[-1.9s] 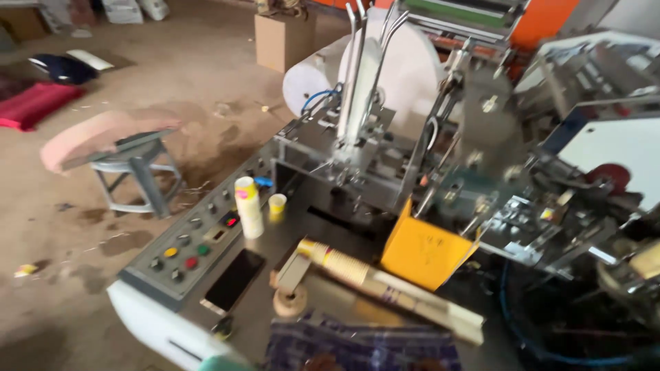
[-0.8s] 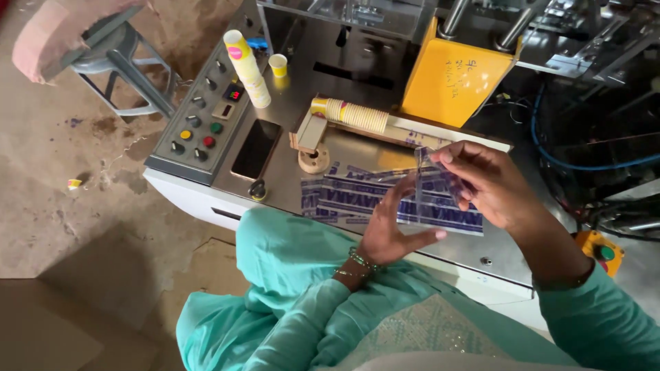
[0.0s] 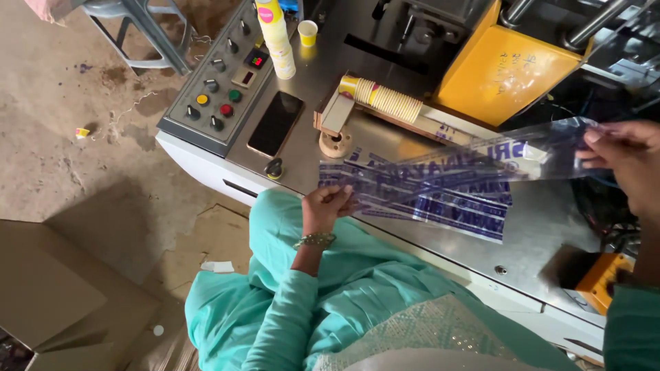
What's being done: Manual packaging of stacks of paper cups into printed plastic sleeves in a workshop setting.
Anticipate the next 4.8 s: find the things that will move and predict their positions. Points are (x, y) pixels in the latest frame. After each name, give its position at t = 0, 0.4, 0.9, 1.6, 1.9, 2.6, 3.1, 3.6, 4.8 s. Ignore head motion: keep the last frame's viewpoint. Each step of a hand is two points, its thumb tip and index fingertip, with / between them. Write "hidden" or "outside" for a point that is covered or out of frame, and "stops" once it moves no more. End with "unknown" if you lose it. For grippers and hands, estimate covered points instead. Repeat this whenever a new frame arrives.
clear plastic sleeve with purple print: (466, 167) (450, 184) (429, 211) (430, 216) (432, 221) (429, 224) (430, 229) (419, 226) hidden
left hand: (346, 188)/(345, 188) (375, 191)/(365, 185) (408, 201)/(410, 186) (418, 214)/(406, 212) (419, 214)/(410, 219) (414, 213)/(407, 221) (415, 217)/(392, 228) (414, 206)/(400, 204) unknown
right hand: (590, 136)/(591, 134) (548, 157)/(541, 149) (438, 205)/(422, 178) (436, 196)/(431, 182) (433, 200)/(428, 187) (429, 203)/(425, 190) (424, 206)/(421, 188) (425, 210)/(428, 212) outside

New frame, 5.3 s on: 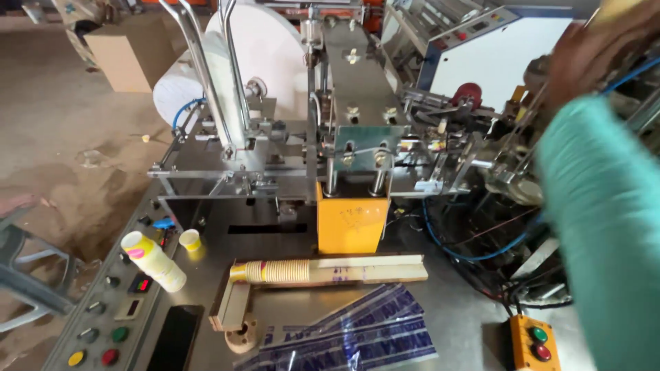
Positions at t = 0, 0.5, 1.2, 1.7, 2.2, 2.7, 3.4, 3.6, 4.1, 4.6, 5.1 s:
clear plastic sleeve with purple print: hidden outside outside outside outside outside outside outside outside (212, 348) outside
short stack of yellow paper cups: (272, 271) (272, 271) (272, 271) (272, 271) (272, 271) (272, 271) (266, 264) (261, 282) (239, 312) outside outside
stack of yellow paper cups: (617, 12) (453, 156) (338, 257) (329, 260) (328, 261) (326, 262) (315, 263) (311, 298) (284, 335) outside outside

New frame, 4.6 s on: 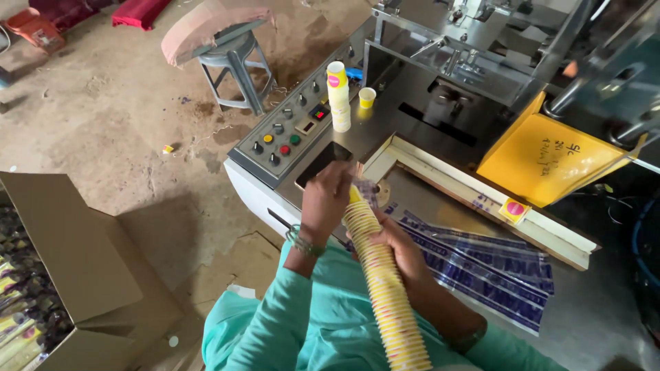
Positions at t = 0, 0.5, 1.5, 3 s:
clear plastic sleeve with purple print: (363, 194) (361, 266) (404, 269) (422, 285)
short stack of yellow paper cups: (368, 237) (359, 266) hidden (440, 316)
stack of yellow paper cups: (398, 325) (400, 341) hidden (405, 274)
left hand: (351, 177)/(352, 171) (383, 317)/(382, 307) (417, 271)/(405, 229) (377, 235)/(387, 215)
right hand: (375, 236)/(361, 211) (422, 357)/(396, 313) (432, 277)/(425, 274) (417, 230)/(405, 218)

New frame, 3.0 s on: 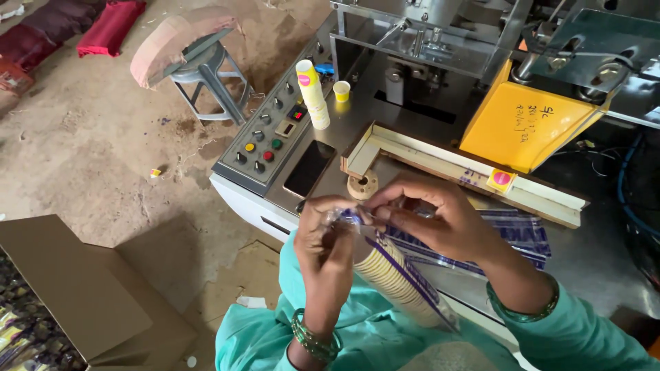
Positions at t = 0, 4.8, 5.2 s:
clear plastic sleeve with purple print: hidden (420, 226) (418, 245)
right hand: (384, 217)/(371, 206) (438, 249)/(442, 245) (430, 228)/(425, 219)

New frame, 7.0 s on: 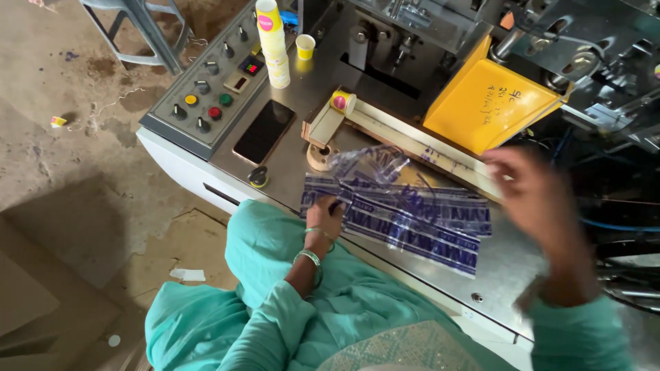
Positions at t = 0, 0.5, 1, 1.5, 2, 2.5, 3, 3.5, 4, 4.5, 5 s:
clear plastic sleeve with purple print: (384, 177) (369, 208) (376, 205) (372, 200) (381, 209) (377, 218) (367, 209) (372, 219) (368, 221) stops
left hand: (343, 204)/(336, 198) (356, 220)/(356, 214) (351, 227)/(364, 220) (336, 208)/(334, 202) (346, 207)/(331, 209) (355, 218)/(342, 211) (333, 200)/(325, 203) (358, 213)/(348, 204) (354, 212)/(346, 203) (346, 208)/(337, 208) (349, 211)/(334, 211)
right hand: (484, 170)/(483, 158) (372, 193)/(347, 196) (382, 200)/(345, 196) (402, 197)/(403, 193) (412, 191)/(412, 178) (358, 206)/(365, 204) (384, 201)/(389, 198) (362, 202)/(360, 201) (357, 203)/(356, 205) (349, 208)/(354, 211) (364, 203)/(367, 204)

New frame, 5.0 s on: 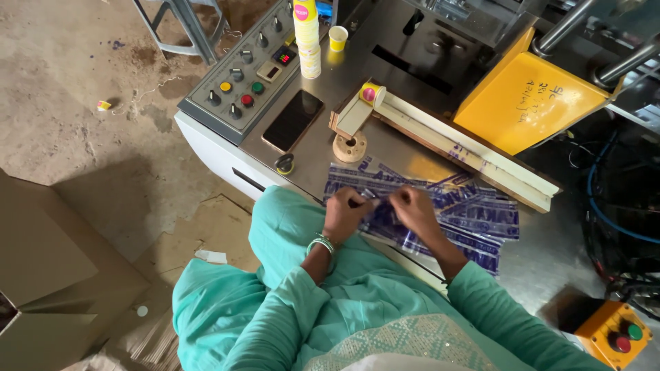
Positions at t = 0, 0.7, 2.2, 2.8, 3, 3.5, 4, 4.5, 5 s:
clear plastic sleeve with purple print: (390, 216) (393, 217) (389, 208) (388, 213) (388, 214) (386, 213) (425, 193) (393, 203) (373, 208)
left hand: (375, 204)/(360, 204) (376, 206)/(372, 199) (369, 197)/(365, 187) (374, 203)/(364, 202) (378, 204)/(366, 203) (373, 202)/(365, 202) (369, 198)/(362, 197) (374, 203)/(371, 193) (375, 202)/(364, 185)
right hand: (391, 198)/(393, 200) (385, 197)/(385, 200) (398, 189)/(402, 189) (377, 200)/(387, 198) (379, 203)/(386, 202) (390, 198)/(400, 200) (456, 180)/(458, 173) (397, 188)/(403, 182) (389, 207)/(386, 181)

